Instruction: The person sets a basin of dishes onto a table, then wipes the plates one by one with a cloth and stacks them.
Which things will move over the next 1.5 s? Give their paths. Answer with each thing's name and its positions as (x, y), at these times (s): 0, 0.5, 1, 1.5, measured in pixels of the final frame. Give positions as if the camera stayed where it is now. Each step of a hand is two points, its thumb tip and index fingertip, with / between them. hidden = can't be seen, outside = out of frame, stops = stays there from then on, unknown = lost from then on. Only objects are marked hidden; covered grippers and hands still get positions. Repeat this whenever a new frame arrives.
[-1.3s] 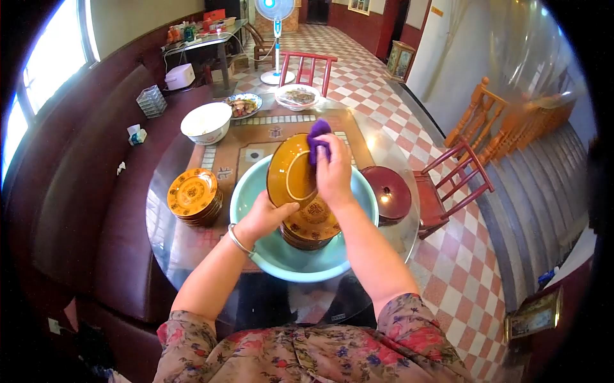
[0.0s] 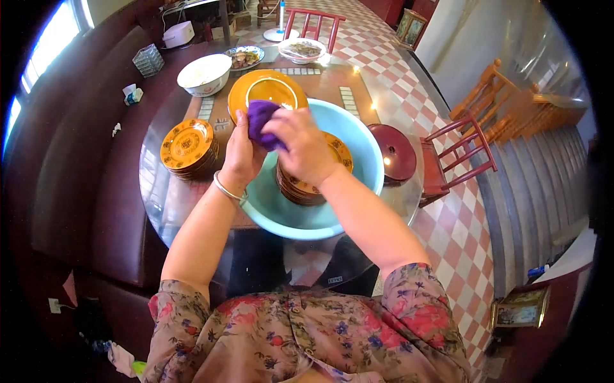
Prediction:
amber patterned plate: (268, 100) (176, 96) (188, 142) (186, 140)
purple cloth: (264, 124) (337, 104) stops
left hand: (238, 111)/(266, 107) (173, 116)/(185, 114) (176, 171)/(189, 149) (196, 163)/(197, 136)
right hand: (281, 141)/(274, 125) (342, 98)/(345, 88) stops

